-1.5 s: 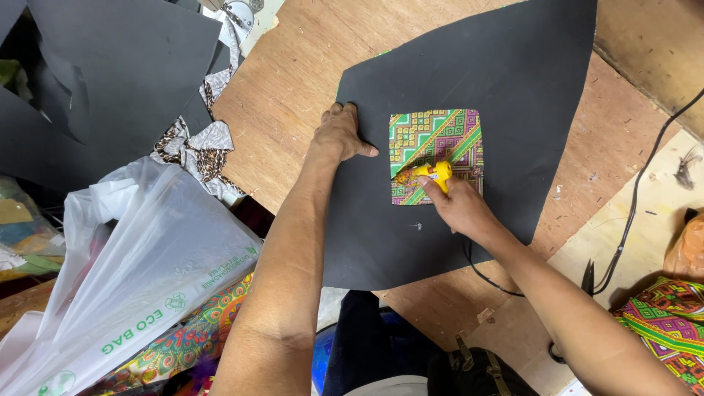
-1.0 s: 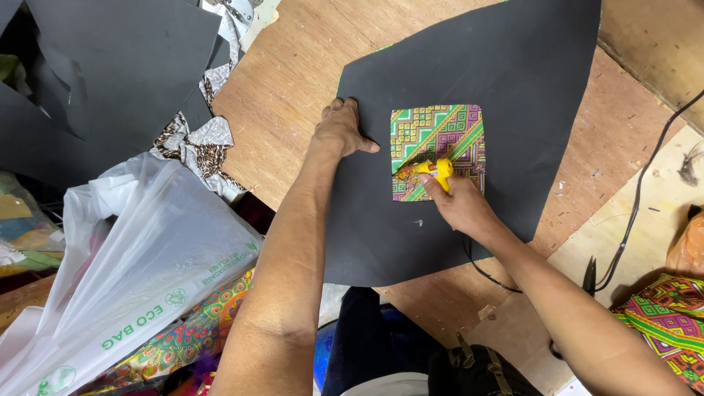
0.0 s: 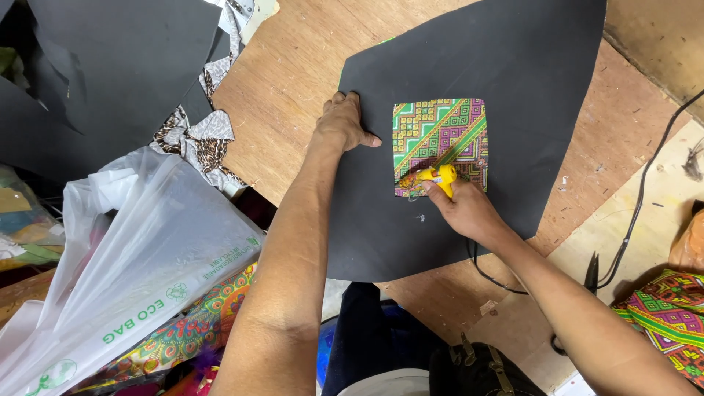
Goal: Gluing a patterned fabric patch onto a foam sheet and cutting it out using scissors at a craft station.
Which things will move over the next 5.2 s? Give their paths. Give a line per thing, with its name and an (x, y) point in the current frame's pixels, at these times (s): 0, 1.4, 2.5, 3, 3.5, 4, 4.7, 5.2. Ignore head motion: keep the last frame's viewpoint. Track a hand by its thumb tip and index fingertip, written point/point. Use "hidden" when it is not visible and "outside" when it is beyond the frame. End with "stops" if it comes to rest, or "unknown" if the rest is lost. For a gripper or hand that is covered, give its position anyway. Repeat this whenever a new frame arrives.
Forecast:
black foam sheet with patterned patch: (455, 139) (455, 139) (455, 139) (455, 139) (455, 139) (455, 139) (446, 156) (441, 160)
yellow hot glue gun: (436, 176) (432, 174) (496, 230) (597, 238) (681, 184) (701, 34) stops
black scissors: (591, 279) (591, 279) (591, 279) (591, 279) (591, 279) (591, 279) (591, 279) (590, 328)
left hand: (379, 144)/(358, 108) (377, 206)/(367, 143) (385, 181)/(389, 148) (390, 159)/(386, 125) (388, 249)/(385, 215) (381, 250)/(375, 218) (370, 249)/(373, 240) (348, 207)/(331, 195)
right hand: (428, 187)/(445, 205) (426, 186)/(445, 201) (532, 229)/(492, 264) (645, 251)/(586, 257) (699, 198)/(681, 188) outside outside (545, 334)/(562, 322)

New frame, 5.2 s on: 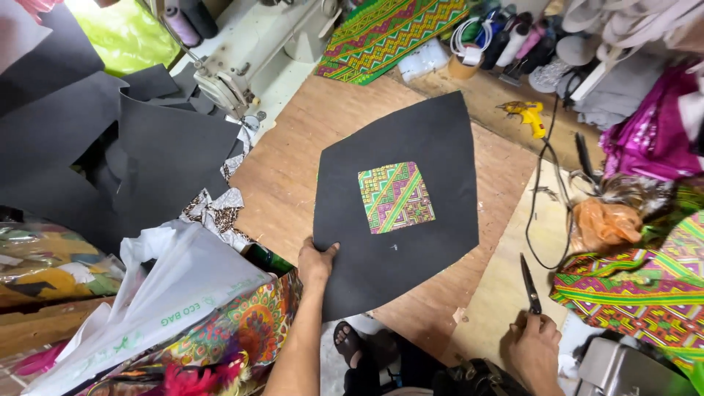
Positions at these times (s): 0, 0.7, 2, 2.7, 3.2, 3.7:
black foam sheet with patterned patch: (396, 198) (405, 236) (419, 233) (384, 208) stops
black scissors: (532, 299) (521, 329) hidden hidden hidden hidden
left hand: (336, 244)/(321, 239) (354, 290)/(355, 291) (345, 216)/(321, 202) (335, 199)/(329, 183) (372, 178)/(375, 165) (340, 190)/(337, 175)
right hand: (514, 330)/(524, 317) (510, 350)/(523, 335) (485, 243)/(512, 230) (429, 184)/(433, 167) (396, 165)/(396, 148) (421, 180)/(420, 162)

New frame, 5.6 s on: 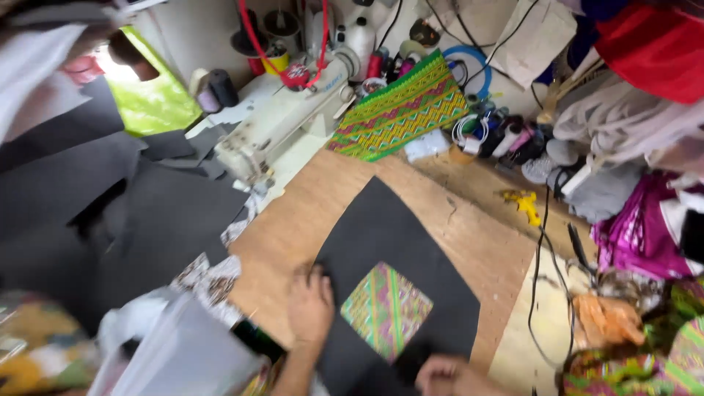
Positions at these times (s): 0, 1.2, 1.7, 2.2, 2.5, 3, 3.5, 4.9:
green patterned fabric panel: (404, 109) (451, 258) (450, 254) (456, 254) (453, 258) (452, 305) (439, 244) hidden
left hand: (326, 279)/(318, 266) (362, 263)/(367, 254) (441, 244)/(438, 228) (406, 232)/(388, 210) (395, 234)/(387, 221) (400, 360)/(406, 351) (362, 338)/(375, 342) (316, 334)/(318, 334)
right hand: (421, 385)/(425, 385) (504, 321)/(532, 315) (472, 274)/(480, 256) (471, 274)/(480, 257) (468, 279)/(485, 258) (472, 316)/(468, 316) (461, 256)/(463, 245) (537, 368)/(552, 381)

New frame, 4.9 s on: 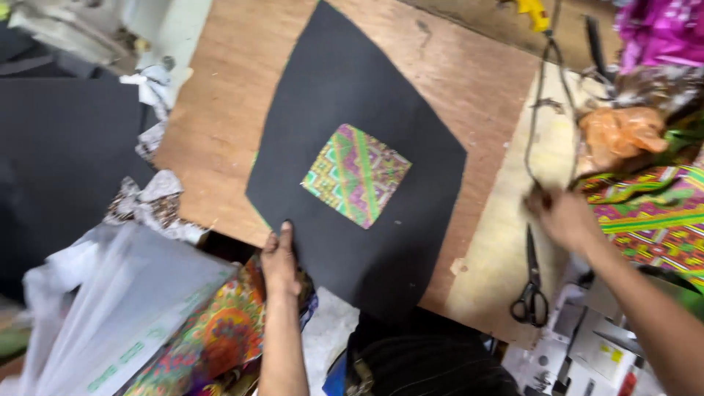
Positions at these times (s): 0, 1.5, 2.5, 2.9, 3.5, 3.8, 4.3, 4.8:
black scissors: (532, 280) (427, 266) (408, 256) (404, 248) (392, 246) (384, 244) (382, 252) (386, 262)
left hand: (286, 225)/(290, 224) (307, 243)/(316, 238) (263, 250)/(308, 223) (263, 242)/(301, 219) (267, 252)/(305, 226) (271, 250)/(309, 228) (274, 253)/(305, 235) (275, 253)/(302, 237)
right hand: (531, 197)/(546, 205) (453, 278)/(442, 276) (428, 259)/(432, 266) (431, 251)/(438, 260) (418, 245)/(440, 257) (410, 237)/(432, 250) (410, 249)/(429, 260) (410, 271)/(419, 273)

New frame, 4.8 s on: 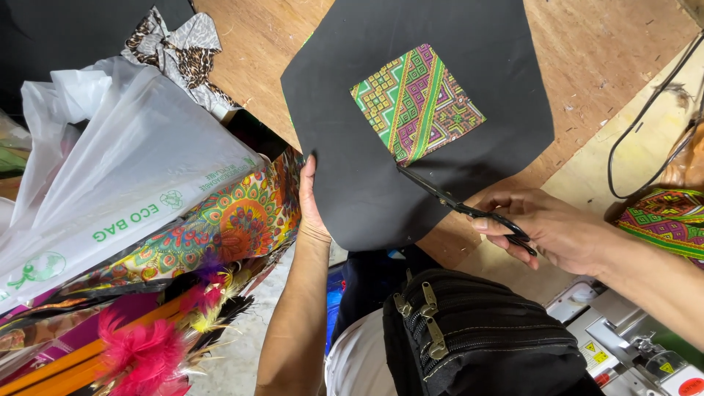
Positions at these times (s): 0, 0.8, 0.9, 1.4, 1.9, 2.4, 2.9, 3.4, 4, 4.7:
black foam sheet with patterned patch: (417, 106) (414, 105) (414, 104) (411, 105) (414, 106) (415, 97) (407, 69) (451, 130) (442, 130) (491, 113)
black scissors: (462, 209) (458, 206) (456, 204) (455, 205) (440, 200) (448, 200) (522, 197) (585, 220) (540, 266) (694, 205)
left hand: (312, 159)/(343, 151) (348, 171)/(355, 171) (346, 171)/(352, 171) (347, 172)/(351, 169) (353, 176)/(357, 174) (345, 156)/(343, 156) (340, 146)/(334, 140) (483, 250)/(494, 279) (345, 48)/(298, 23) (330, 116)/(323, 116)
right hand: (473, 226)/(475, 231) (476, 224)/(473, 231) (474, 224)/(471, 228) (479, 226)/(467, 225) (450, 220)/(442, 215) (463, 218)/(454, 220) (518, 220)/(514, 209) (569, 238)/(588, 229) (514, 256)/(515, 258) (619, 210)/(666, 216)

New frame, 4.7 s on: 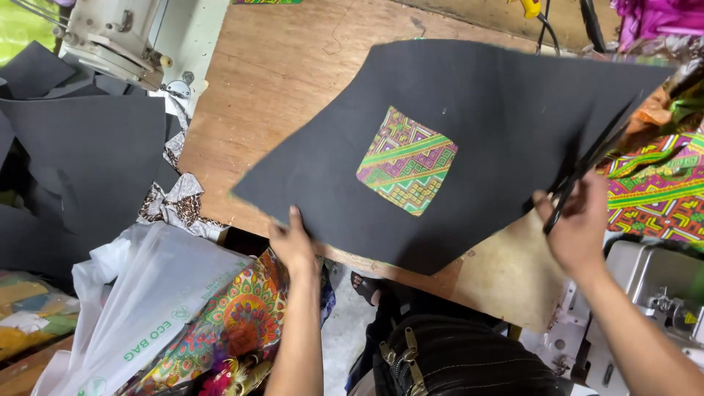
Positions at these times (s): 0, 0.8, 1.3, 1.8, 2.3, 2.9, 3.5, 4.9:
black scissors: (583, 167) (467, 199) (450, 195) (445, 195) (443, 196) (446, 194) (447, 193) (488, 165)
left hand: (291, 209)/(289, 210) (434, 166)/(417, 153) (432, 160)/(420, 153) (431, 164)/(422, 155) (429, 163)/(438, 146) (430, 166)/(439, 145) (431, 167)/(441, 147) (442, 149)/(433, 147)
right hand: (537, 193)/(569, 183) (478, 220)/(468, 225) (449, 207)/(440, 206) (441, 209)/(441, 204) (441, 206)/(440, 199) (443, 205)/(440, 200) (447, 204)/(442, 199) (515, 176)/(491, 177)

